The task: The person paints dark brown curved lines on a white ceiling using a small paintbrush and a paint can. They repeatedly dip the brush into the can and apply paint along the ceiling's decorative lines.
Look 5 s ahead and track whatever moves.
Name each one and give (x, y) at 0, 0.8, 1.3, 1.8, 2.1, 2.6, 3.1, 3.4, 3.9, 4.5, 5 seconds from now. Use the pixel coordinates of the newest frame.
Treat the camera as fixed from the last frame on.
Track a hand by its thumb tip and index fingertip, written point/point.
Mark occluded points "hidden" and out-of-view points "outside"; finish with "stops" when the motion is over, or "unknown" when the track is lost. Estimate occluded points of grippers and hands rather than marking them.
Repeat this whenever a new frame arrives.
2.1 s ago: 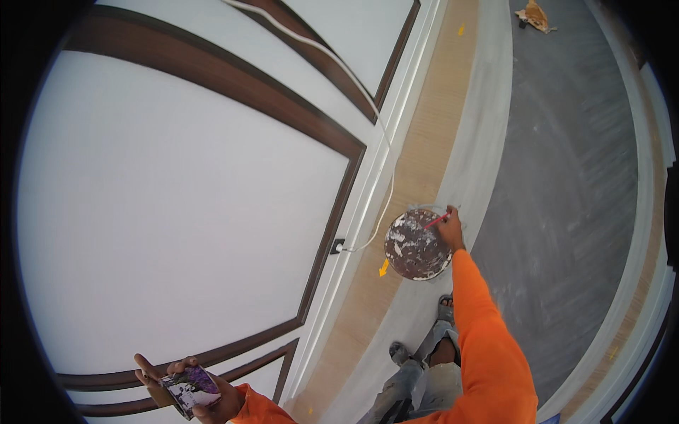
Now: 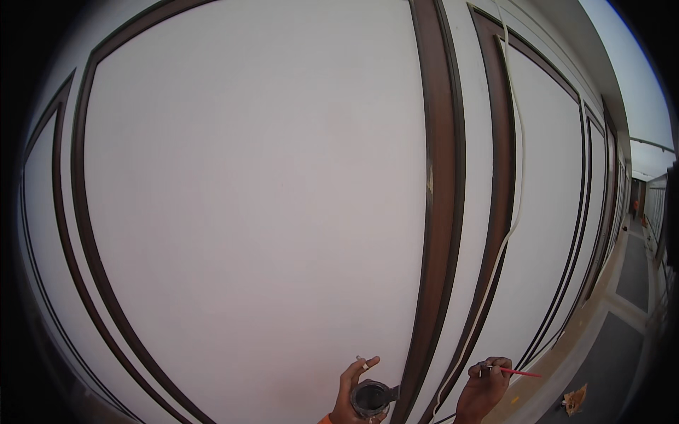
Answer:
thin red-handled paintbrush: (511, 371) (419, 337) (408, 344) (408, 344) (414, 336) (429, 305) (440, 257) stops
small paint can with flat stirrer: (370, 399) (384, 363) (386, 363) (387, 362) (389, 362) (386, 359) stops
cigarette: (363, 363) (376, 346) (379, 345) (380, 345) (380, 345) (373, 342) stops
left hand: (383, 411)/(353, 357) (395, 375)/(375, 342) (397, 374)/(380, 343) (397, 374)/(380, 341) (398, 374)/(380, 341) (398, 368)/(374, 341) stops
right hand: (496, 366)/(496, 364) (403, 349)/(405, 343) (392, 361)/(391, 355) (395, 360)/(393, 354) (400, 351)/(399, 345) (427, 302)/(426, 302) (423, 253)/(425, 250) (421, 249)/(423, 245) (422, 255)/(423, 252) (423, 248)/(423, 244) (421, 253)/(421, 250)

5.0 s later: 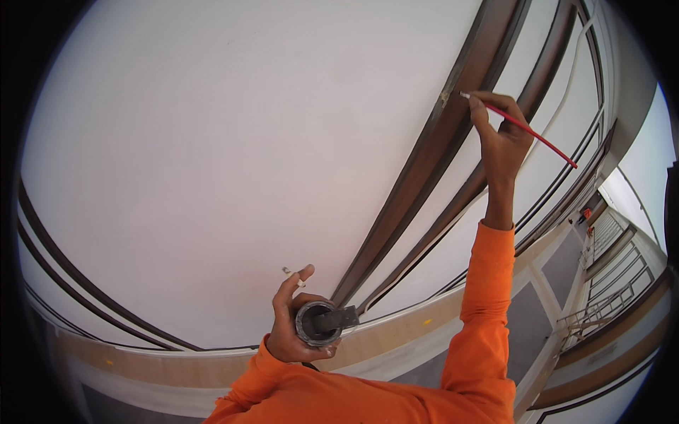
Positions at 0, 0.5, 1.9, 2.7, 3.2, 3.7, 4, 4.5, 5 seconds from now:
thin red-handled paintbrush: (520, 124) (515, 126) (522, 116) (405, 296) (383, 309) (408, 281) (493, 232) (526, 144) (529, 135)
cigarette: (294, 277) (290, 273) (288, 273) (299, 274) (302, 274) (303, 276) (303, 281) (283, 265) (289, 262)
left hand: (344, 348)/(295, 275) (337, 337)/(288, 271) (339, 332)/(287, 270) (348, 350)/(300, 270) (346, 350)/(301, 269) (344, 357)/(306, 272) (344, 365)/(303, 277) (340, 334)/(278, 259) (351, 327)/(281, 257)
right hand: (473, 104)/(476, 95) (475, 108)/(475, 103) (481, 98)/(482, 92) (357, 320)/(350, 315) (339, 328)/(338, 324) (372, 307)/(366, 293) (478, 230)/(478, 216) (497, 122)/(504, 116) (495, 114)/(501, 107)

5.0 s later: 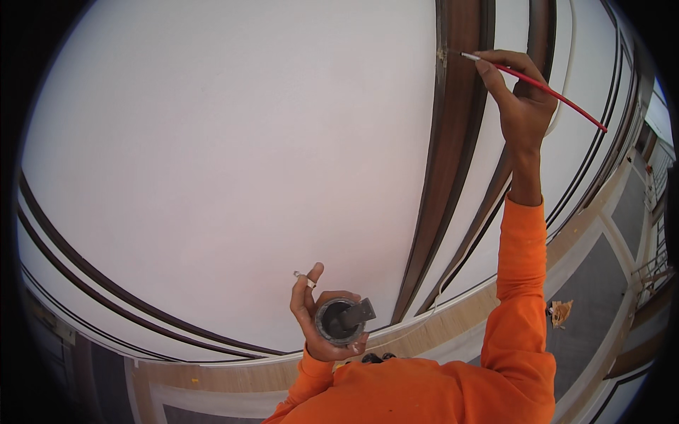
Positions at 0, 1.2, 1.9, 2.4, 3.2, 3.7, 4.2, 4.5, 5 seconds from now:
thin red-handled paintbrush: (530, 81) (481, 42) (492, 43) (499, 53) (499, 50) (496, 40) (499, 37) (500, 33) (502, 27)
left hand: (371, 331)/(297, 276) (359, 333)/(286, 282) stops
right hand: (479, 68)/(483, 57) (424, 47)/(423, 40) (431, 42)/(427, 30) (438, 54)/(433, 44) (435, 50)/(434, 41) (432, 39)/(431, 28) (436, 29)/(432, 19) (437, 28)/(433, 17) (435, 24)/(434, 13)

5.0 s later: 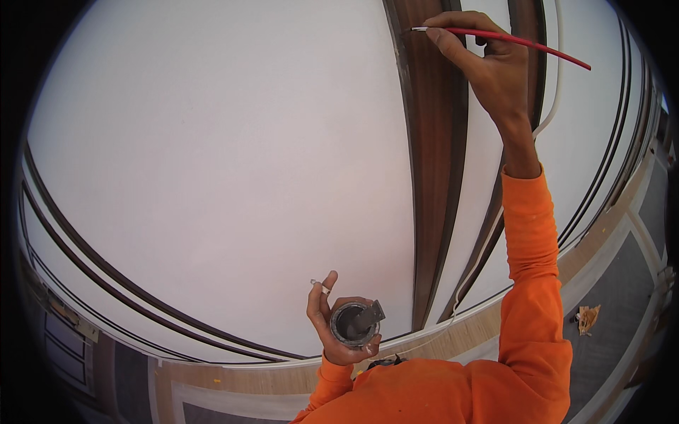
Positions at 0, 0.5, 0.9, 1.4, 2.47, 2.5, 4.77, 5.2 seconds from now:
thin red-handled paintbrush: (499, 36) (498, 34) (498, 37) (491, 41) (426, 296) (428, 296) (509, 80) (508, 81)
small paint can with flat stirrer: (354, 324) (354, 324) (354, 324) (354, 324) (357, 324) (357, 323) (350, 310) (352, 309)
left hand: (385, 333)/(313, 283) (384, 333)/(313, 283) (383, 333)/(313, 282) (386, 332)/(316, 283) (393, 344)/(326, 279) (391, 345)/(325, 279) (379, 316)/(306, 273) (384, 318)/(304, 273)
right hand: (437, 40)/(434, 29) (437, 40)/(434, 29) (435, 39)/(433, 27) (433, 52)/(434, 43) (395, 322)/(378, 313) (389, 324)/(371, 316) (462, 66)/(462, 56) (464, 65)/(461, 56)

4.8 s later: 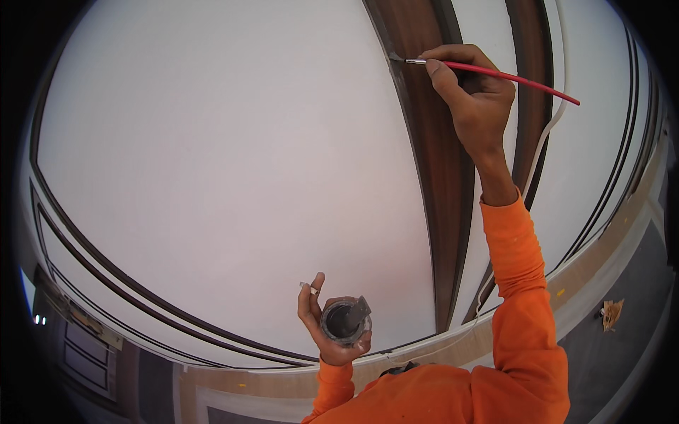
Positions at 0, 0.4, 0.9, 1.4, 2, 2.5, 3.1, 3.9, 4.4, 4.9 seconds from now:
thin red-handled paintbrush: (488, 71) (487, 72) (483, 74) (482, 74) (479, 68) (483, 60) (479, 49) (484, 83) (479, 71) (484, 95)
right hand: (432, 64)/(431, 53) (432, 62)/(430, 53) (421, 68)/(420, 61) (423, 68)/(422, 61) (421, 55)/(421, 44) (425, 48)/(425, 38) (417, 44)/(416, 35) (429, 83)/(428, 74) (420, 74)/(417, 68) (425, 93)/(423, 86)

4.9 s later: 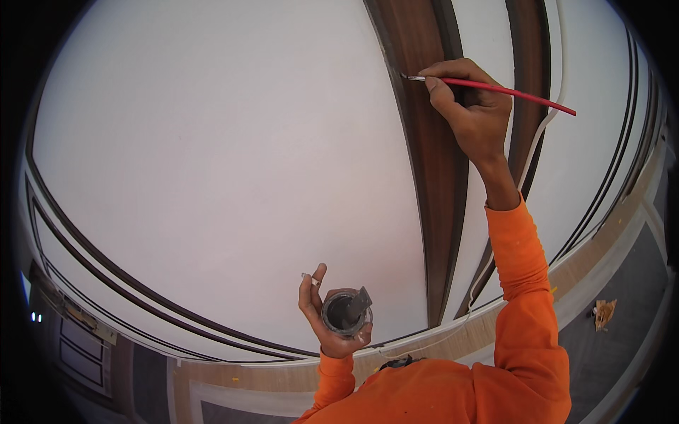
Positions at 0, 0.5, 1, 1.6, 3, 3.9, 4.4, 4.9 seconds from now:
thin red-handled paintbrush: (490, 87) (490, 65) (472, 109) (402, 279) (508, 104) (491, 100) (489, 108) (486, 104)
cigarette: (310, 279) (312, 277) (315, 275) (325, 270) (320, 270) (306, 275) stops
right hand: (432, 82)/(430, 75) (434, 52)/(431, 46) (435, 114)/(433, 109) (369, 315)/(362, 311) (475, 96)/(474, 84) (441, 94)/(441, 87) (440, 106)/(439, 99) (435, 112)/(435, 104)

